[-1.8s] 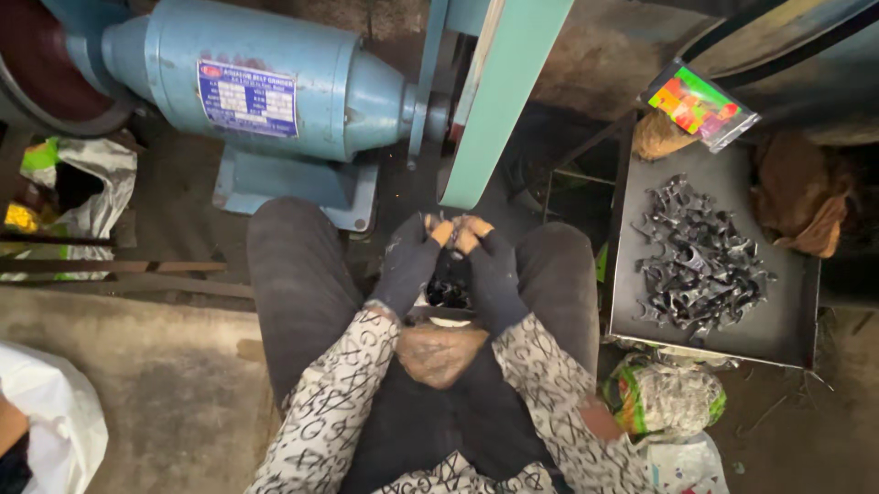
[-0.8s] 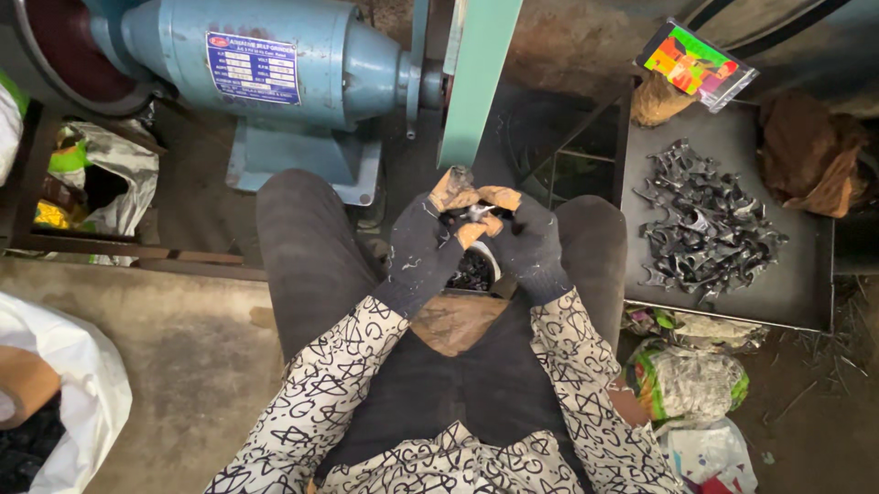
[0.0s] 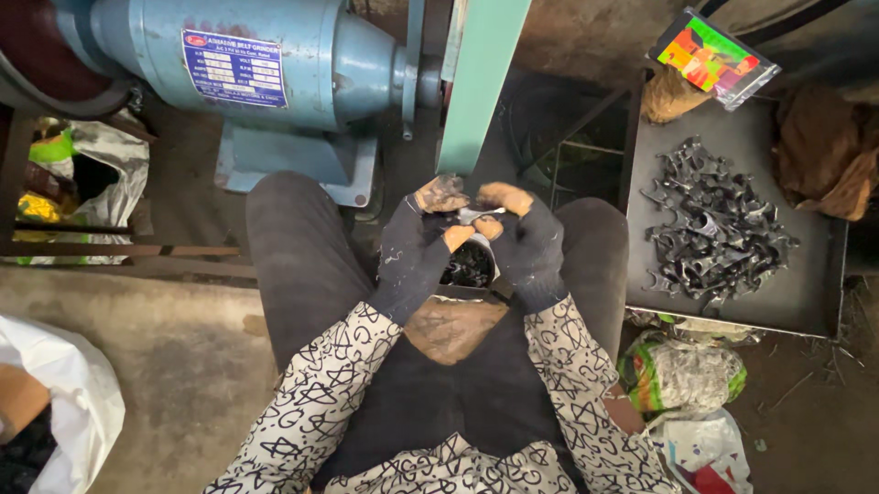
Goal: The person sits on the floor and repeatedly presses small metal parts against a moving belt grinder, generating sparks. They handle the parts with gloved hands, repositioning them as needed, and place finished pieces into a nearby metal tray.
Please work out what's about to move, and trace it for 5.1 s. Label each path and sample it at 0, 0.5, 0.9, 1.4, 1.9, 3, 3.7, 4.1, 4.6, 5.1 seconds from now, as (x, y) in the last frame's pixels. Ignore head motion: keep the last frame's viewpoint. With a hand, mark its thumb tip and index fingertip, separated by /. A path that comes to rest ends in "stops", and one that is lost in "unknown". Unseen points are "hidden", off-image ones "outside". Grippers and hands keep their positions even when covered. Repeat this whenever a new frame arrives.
small forked metal part: (474, 214) (463, 190) (467, 187) hidden hidden hidden hidden hidden hidden hidden
small forked metal part: hidden hidden hidden hidden hidden (470, 183) (437, 180) (452, 215) (463, 186) (461, 185)
left hand: (465, 229)/(448, 187) (455, 195)/(462, 193) (460, 189)/(457, 190) (491, 248)/(481, 234) (475, 212)/(482, 219) (475, 191)/(472, 190) (421, 179)/(423, 175) (441, 202)/(445, 202) (471, 189)/(476, 196) (456, 191)/(460, 194)
right hand: (482, 220)/(489, 191) (466, 199)/(456, 194) (448, 221)/(456, 202) (644, 180)/(678, 170) (542, 181)/(540, 176) (485, 172)/(481, 159) (432, 188)/(431, 183) (451, 227)/(451, 211) (476, 203)/(467, 199) (464, 193)/(451, 183)

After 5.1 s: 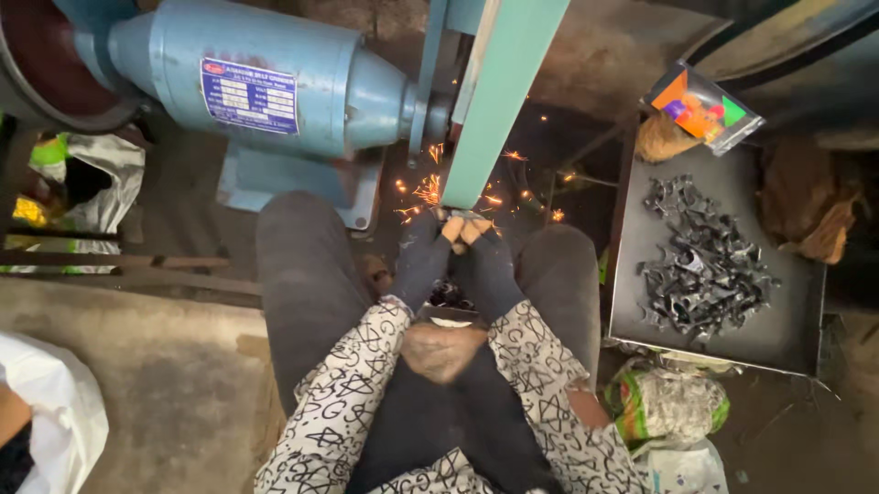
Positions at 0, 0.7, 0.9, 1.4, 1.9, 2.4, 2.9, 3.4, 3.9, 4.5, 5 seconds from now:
small forked metal part: (461, 214) (454, 233) (460, 227) (453, 230) (455, 221) (455, 216) hidden hidden hidden hidden hidden
small forked metal part: hidden hidden hidden hidden hidden hidden hidden (461, 246) (458, 220) (470, 212) (444, 210)
left hand: (457, 220)/(460, 221) (456, 245)/(451, 242) (439, 229)/(455, 227) (448, 240)/(448, 243) (439, 229)/(463, 232) (443, 223)/(442, 226) (482, 273)/(471, 255) (452, 230)/(462, 226) (454, 220)/(462, 221) (471, 225)/(470, 223) (430, 208)/(431, 208)
right hand: (464, 222)/(452, 211) (452, 261)/(445, 224) (447, 247)/(441, 223) (441, 265)/(453, 218) (456, 229)/(452, 221) (454, 226)/(454, 217) (660, 198)/(662, 190) (455, 250)/(461, 229) (459, 233)/(451, 237) (484, 210)/(481, 195) (443, 221)/(440, 214)

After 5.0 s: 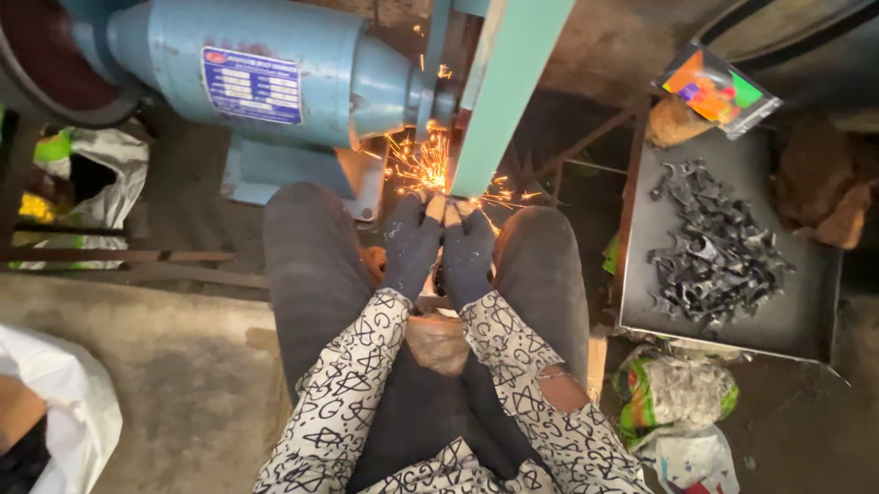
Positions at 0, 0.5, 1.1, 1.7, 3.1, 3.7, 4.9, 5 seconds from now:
small forked metal part: (450, 199) (459, 229) (466, 206) (462, 204) (459, 230) (463, 215) hidden hidden
left hand: (436, 197)/(438, 197) (443, 217)/(446, 214) (467, 207)/(472, 209) (450, 207)/(452, 207) (452, 220)/(473, 237) (448, 210)/(462, 217) (455, 219)/(464, 216) (449, 224)/(458, 222)
right hand: (450, 210)/(446, 203) (458, 241)/(455, 226) (470, 223)/(458, 217) (460, 216)/(458, 211) (449, 253)/(449, 213) (458, 233)/(451, 208) (471, 244)/(480, 219) (467, 244)/(473, 224)

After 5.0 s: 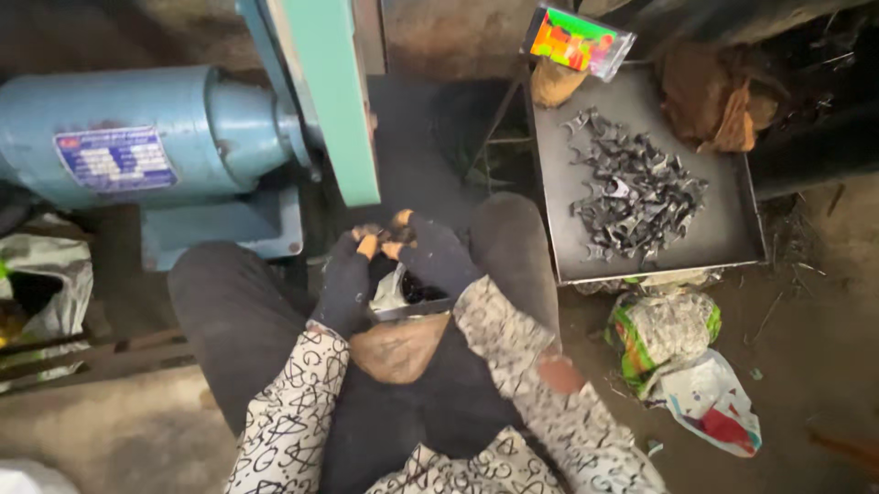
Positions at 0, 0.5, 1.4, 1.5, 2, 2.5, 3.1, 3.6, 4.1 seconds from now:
small forked metal part: (386, 235) (390, 207) (365, 209) (361, 209) (384, 240) (385, 214) (372, 211) (377, 223) (390, 237)
left hand: (375, 235)/(385, 230) (382, 217)/(393, 215) (352, 211)/(356, 209) (349, 214)/(351, 213) (377, 226)/(379, 222) (386, 212)/(394, 217) (364, 218)/(368, 216) (377, 241)/(383, 233) (377, 246)/(386, 237)
right hand: (391, 249)/(394, 229) (399, 213)/(395, 211) (366, 220)/(365, 213) (361, 220)/(363, 212) (387, 240)/(382, 245) (389, 224)/(381, 223) (380, 226)/(377, 223) (377, 254)/(367, 225) (383, 265)/(371, 229)

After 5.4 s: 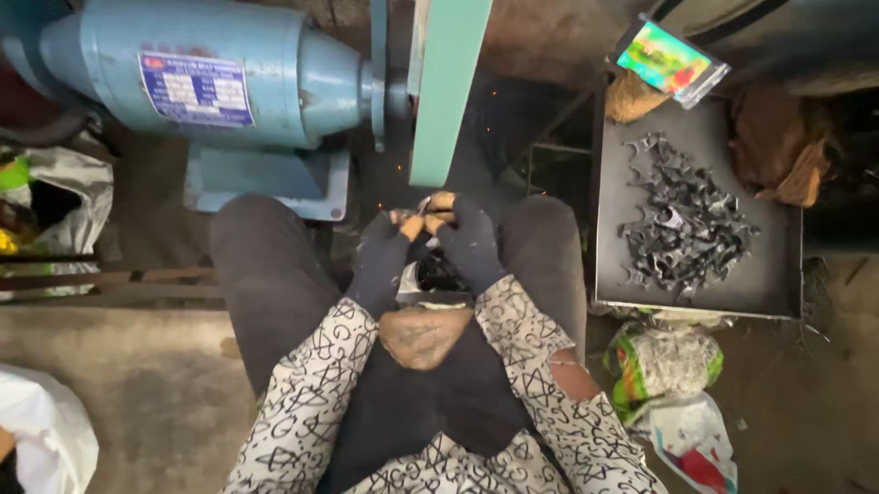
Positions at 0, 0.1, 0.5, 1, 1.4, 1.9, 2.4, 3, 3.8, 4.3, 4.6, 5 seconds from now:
small forked metal part: hidden hidden hidden hidden hidden hidden hidden hidden (449, 222) (436, 214) (443, 207) (435, 191)
left hand: (415, 216)/(420, 214) (430, 232)/(430, 229) (429, 224)/(426, 225) (411, 215)/(426, 219) (418, 219)/(437, 226) (412, 198)/(434, 200) (429, 209)/(431, 211) (470, 280)/(461, 252) (452, 245)/(454, 230) (431, 211)/(436, 214) (433, 210)/(443, 213) (431, 200)/(436, 200)
right hand: (429, 222)/(427, 202) (443, 237)/(429, 205) (417, 247)/(412, 211) (417, 244)/(410, 212) (418, 250)/(412, 211) (426, 205)/(420, 202) (444, 211)/(445, 202) (614, 166)/(616, 159) (457, 227)/(454, 226) (436, 219)/(431, 224) (444, 218)/(437, 218) (443, 206)/(437, 197)

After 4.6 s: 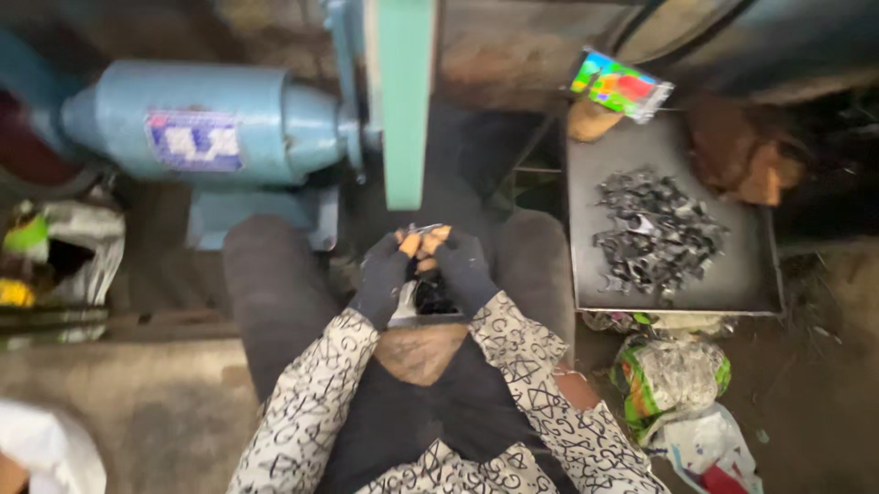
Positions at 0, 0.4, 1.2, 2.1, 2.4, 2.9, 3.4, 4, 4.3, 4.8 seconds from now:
small forked metal part: (424, 229) (417, 216) (398, 215) (414, 242) (425, 218) (407, 218) (395, 222) (411, 221) (412, 244) (411, 221)
left hand: (416, 233)/(425, 235) (413, 224)/(419, 224) (388, 226)/(397, 220) (409, 235)/(413, 233) (425, 220)/(433, 224) (410, 225)/(411, 224) (386, 228)/(389, 225) (395, 224)/(412, 221) (397, 239)/(413, 245) (398, 232)/(418, 228)
right hand: (427, 240)/(421, 240) (425, 229)/(419, 221) (405, 231)/(398, 228) (420, 246)/(414, 253) (436, 232)/(431, 230) (416, 235)/(404, 224) (403, 231)/(404, 222) (408, 232)/(398, 220) (407, 271)/(409, 230) (420, 228)/(413, 223)

